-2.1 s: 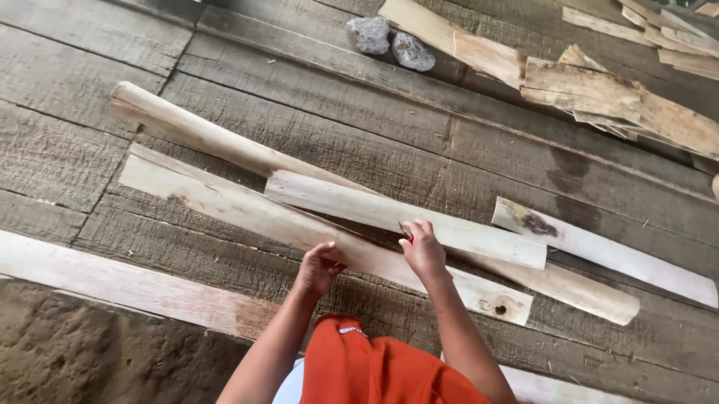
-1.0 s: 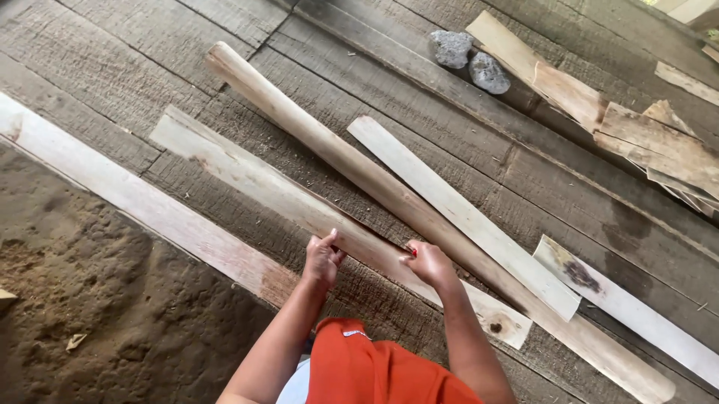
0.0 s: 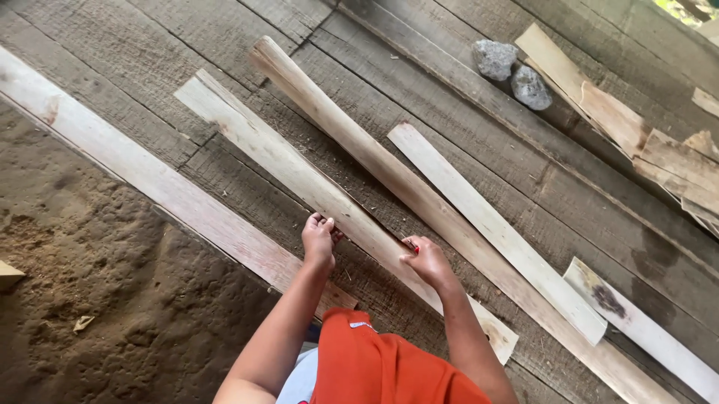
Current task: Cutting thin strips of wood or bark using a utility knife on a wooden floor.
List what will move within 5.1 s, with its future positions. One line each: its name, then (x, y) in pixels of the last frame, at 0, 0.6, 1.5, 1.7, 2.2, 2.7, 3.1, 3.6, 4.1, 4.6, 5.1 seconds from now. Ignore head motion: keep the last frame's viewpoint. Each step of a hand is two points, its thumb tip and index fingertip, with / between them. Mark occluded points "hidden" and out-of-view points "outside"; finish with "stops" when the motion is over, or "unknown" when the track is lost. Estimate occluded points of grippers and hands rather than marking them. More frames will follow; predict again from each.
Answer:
red utility knife: (415, 248) (424, 228) (451, 216) (448, 214) (427, 235) (412, 264) (475, 281) (479, 262) (439, 253) (495, 239) (515, 238)
wood strip with knot hole: (346, 218) (337, 213) (338, 207) (336, 208) (336, 208) (329, 196) (329, 180) (323, 180) (322, 185) (323, 186) (338, 186)
long curved tan wood strip: (440, 219) (440, 219) (437, 212) (432, 211) (431, 214) (437, 221) (443, 230) (442, 219) (443, 202) stops
pale wood strip: (494, 229) (494, 229) (494, 229) (494, 229) (494, 229) (494, 229) (494, 229) (494, 229) (494, 229) (486, 209) (501, 205)
left hand: (328, 220)/(323, 213) (369, 248)/(358, 216) (379, 221)/(369, 198) (382, 208)/(370, 192) (370, 188)/(362, 177) (353, 224)/(353, 217) (363, 238)/(348, 230) (363, 234)/(365, 233) (359, 233)/(362, 232) (355, 236)/(358, 233) (375, 231)/(370, 228)
right hand: (402, 260)/(403, 243) (417, 232)/(422, 215) (444, 222)/(451, 216) (441, 221)/(446, 214) (415, 236)/(420, 226) (383, 262)/(398, 224) (454, 268)/(474, 240) (461, 252)/(475, 238) (429, 264)/(430, 248) (487, 240)/(499, 228) (506, 238)/(509, 235)

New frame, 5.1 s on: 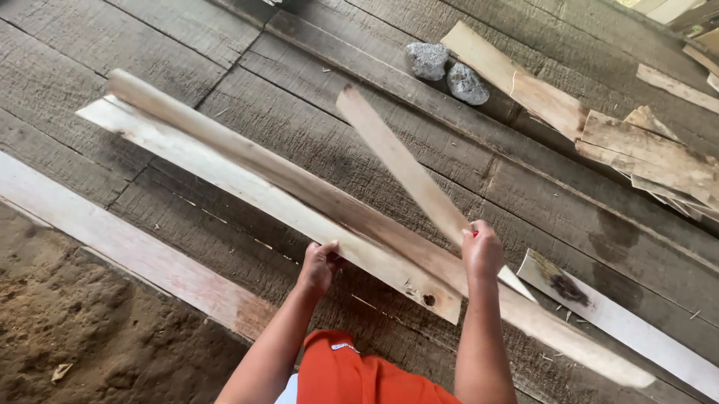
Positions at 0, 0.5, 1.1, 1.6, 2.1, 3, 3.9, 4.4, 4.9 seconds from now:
red utility knife: (474, 233) (471, 231) (417, 248) (413, 260) (409, 272) (444, 298) (422, 294) stops
wood strip with knot hole: (275, 209) (294, 165) stops
pale wood strip: (438, 208) (424, 182) (331, 210) (300, 240) (289, 185) (474, 288) (439, 347) (426, 334) (407, 337)
left hand: (334, 244)/(331, 241) (393, 231)/(391, 233) (351, 234)/(350, 228) (333, 244)/(331, 236) (368, 258)/(361, 227) (362, 291)/(375, 248) (330, 275)/(339, 241) (328, 253)/(334, 247) (320, 258)/(332, 247)
right hand: (465, 235)/(468, 231) (470, 221)/(475, 213) (409, 249)/(409, 231) (401, 267)/(404, 254) (389, 271)/(390, 267) (427, 291)/(429, 297) (411, 303)/(414, 303) (413, 300)/(418, 282) (407, 292)/(411, 283)

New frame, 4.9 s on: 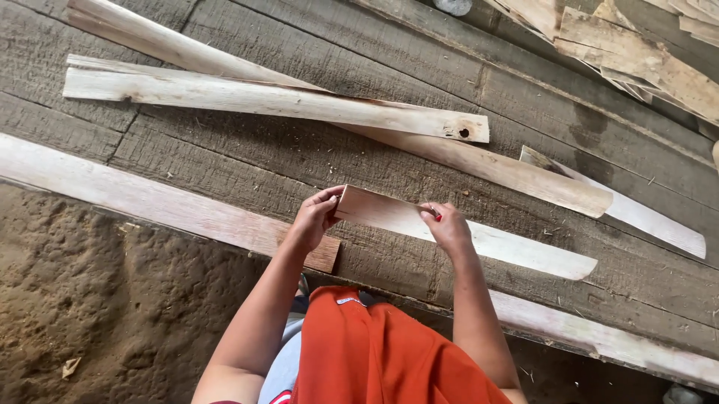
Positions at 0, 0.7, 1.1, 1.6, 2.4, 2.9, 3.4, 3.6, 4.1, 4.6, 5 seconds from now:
red utility knife: (436, 215) (435, 229) (428, 234) (426, 231) (422, 234) (423, 234) (470, 266) (487, 277) (495, 295) stops
pale wood strip: (463, 233) (483, 271) (480, 272) (478, 269) (473, 268) (470, 270) (467, 269) (469, 267) stops
left hand: (333, 198)/(342, 186) (333, 226)/(344, 209) (334, 237)/(345, 215) (338, 241)/(347, 216) (336, 244)/(343, 215) (337, 244)/(343, 217) (338, 241)/(340, 218) (373, 246)/(383, 218) (466, 272)/(465, 244) (463, 275)/(463, 244) unknown
right hand: (421, 217)/(421, 209) (425, 242)/(429, 238) (421, 245)/(423, 240) (420, 244)/(422, 238) (417, 244)/(421, 238) (416, 245)/(423, 237) (458, 243)/(462, 246) (477, 256)/(484, 253) (493, 268)/(492, 271) (488, 266)/(484, 271) (489, 262)/(487, 267)

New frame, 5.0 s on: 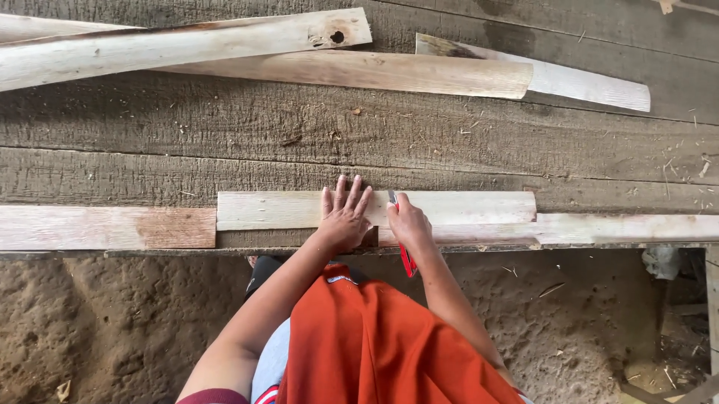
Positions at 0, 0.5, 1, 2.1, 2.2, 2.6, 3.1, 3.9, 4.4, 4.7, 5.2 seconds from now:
red utility knife: (401, 238) (393, 237) (395, 239) (392, 271) (392, 271) (393, 248) (389, 244) (393, 265) (390, 286) (390, 258) (387, 247)
right hand: (388, 206)/(392, 210) (379, 206)/(386, 211) (381, 203)/(386, 205) (381, 239)/(388, 240) (381, 242)/(388, 243) (389, 213)/(389, 215) (378, 210)/(382, 211) (383, 231)/(385, 233) (380, 254)/(385, 255) (382, 221)/(385, 225) (375, 211)/(381, 215)

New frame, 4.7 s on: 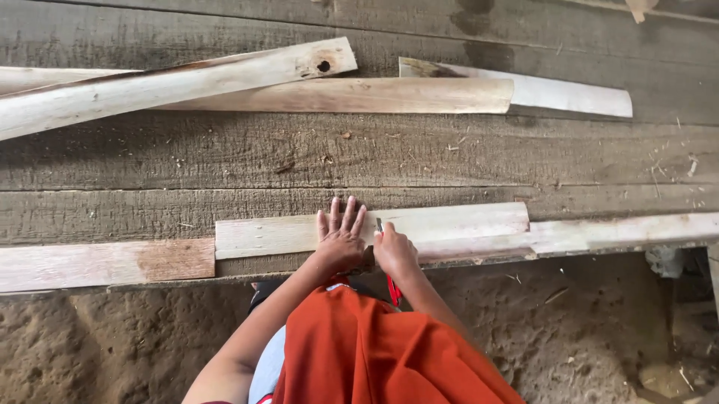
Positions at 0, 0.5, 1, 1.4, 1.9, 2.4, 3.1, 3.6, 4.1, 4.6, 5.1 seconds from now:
red utility knife: (389, 269) (386, 259) (391, 270) (390, 289) (390, 281) (387, 262) (390, 269) (386, 280) (395, 276) (396, 213) (383, 199)
pale wood strip: (373, 228) (373, 228) (375, 226) (375, 227) (370, 229) (374, 227) (378, 223) (377, 222) (375, 222) (371, 228) (282, 232)
left hand: (359, 241)/(361, 207) (360, 242)/(363, 208) (361, 239)/(364, 206) (365, 243)/(363, 207) (360, 241)/(363, 207) (363, 237)/(365, 207) (368, 235)/(368, 204) (372, 236)/(366, 204) (365, 237)/(366, 201) (364, 228)/(366, 216) (361, 210)/(358, 205)
right hand: (379, 233)/(383, 237) (372, 224)/(379, 227) (378, 237)/(380, 238) (379, 254)/(385, 257) (379, 262)/(385, 265) (373, 226)/(379, 230) (379, 231)/(384, 232) (378, 252)/(384, 254) (385, 251)/(389, 250) (388, 222)/(393, 215) (375, 210)/(387, 204)

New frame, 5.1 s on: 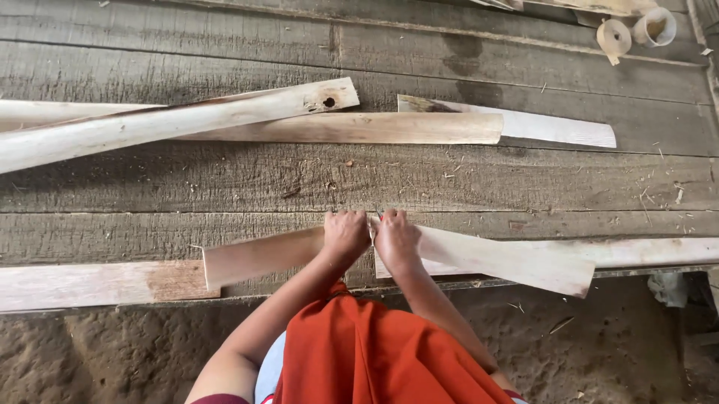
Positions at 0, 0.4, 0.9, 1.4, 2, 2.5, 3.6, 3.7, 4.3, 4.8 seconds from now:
red utility knife: (383, 218) (395, 222) (386, 238) (381, 230) (331, 241) (330, 245) (379, 240) stops
pale wood strip: (286, 251) (293, 240) (292, 250) (300, 254) (300, 250) (301, 254) stops
short pale wood piece: (489, 256) (447, 183) (437, 171) stops
left hand: (362, 228)/(359, 224) (356, 218)/(365, 206) (356, 235)/(368, 218) (316, 260)/(323, 227) (300, 254)/(283, 235) (301, 258)/(284, 239) (309, 268)/(299, 248) stops
right hand: (375, 228)/(387, 222) (375, 223)/(378, 208) (385, 250)/(389, 248) (373, 243)/(373, 231) (325, 261)/(324, 235) (327, 262)/(323, 238) (379, 259)/(376, 241) (381, 260)/(377, 240) (377, 248)/(379, 243) (373, 255)/(373, 238)

